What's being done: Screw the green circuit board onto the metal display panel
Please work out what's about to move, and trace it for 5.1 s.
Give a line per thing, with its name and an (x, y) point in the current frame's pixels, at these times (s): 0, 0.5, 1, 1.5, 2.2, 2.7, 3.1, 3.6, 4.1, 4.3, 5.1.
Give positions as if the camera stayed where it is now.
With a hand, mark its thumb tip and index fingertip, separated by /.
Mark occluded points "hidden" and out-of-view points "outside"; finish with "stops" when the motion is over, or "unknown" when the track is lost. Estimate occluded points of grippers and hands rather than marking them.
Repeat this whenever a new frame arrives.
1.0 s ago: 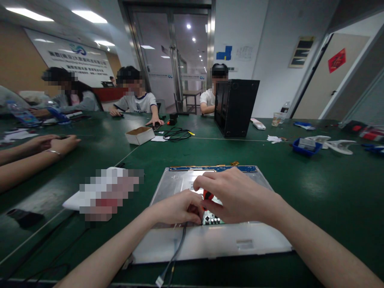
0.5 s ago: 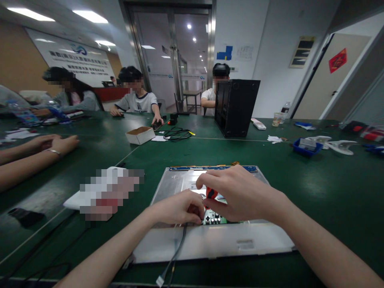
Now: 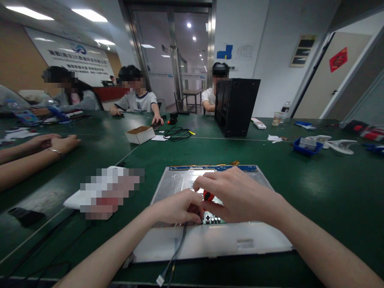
orange and black screwdriver: (208, 197) (208, 195) (220, 177) (237, 162) (237, 171) (238, 171) (239, 170) (240, 173) (241, 173) (241, 174) (255, 161)
left hand: (199, 224)/(200, 222) (199, 225)/(200, 222) (201, 206)/(199, 208) (200, 185)/(199, 181) (200, 182)/(199, 182) (217, 186)/(215, 187) (231, 195)/(231, 195) stops
right hand: (202, 202)/(199, 196) (202, 201)/(199, 191) (211, 184)/(213, 174) (239, 163)/(246, 165) (238, 169)/(242, 173) (240, 168)/(242, 173) (241, 168)/(244, 172) (240, 171)/(244, 173) (241, 176)/(245, 171) (241, 176)/(245, 172) (261, 150)/(263, 146)

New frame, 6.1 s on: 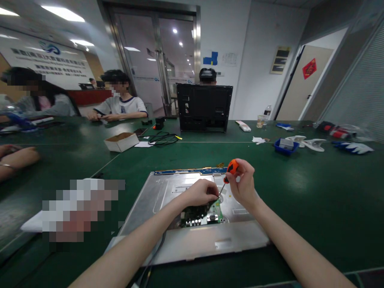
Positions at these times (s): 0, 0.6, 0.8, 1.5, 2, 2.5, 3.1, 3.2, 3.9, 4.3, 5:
orange and black screwdriver: (229, 174) (226, 175) (225, 175) (226, 175) (223, 176) (221, 175) stops
right hand: (225, 173)/(234, 162) (223, 174)/(227, 162) (223, 174)/(227, 163) (225, 175)/(228, 163) (218, 177)/(224, 164) (220, 179)/(219, 159) (219, 178)/(220, 160) (219, 178)/(220, 160) (219, 177)/(221, 158) stops

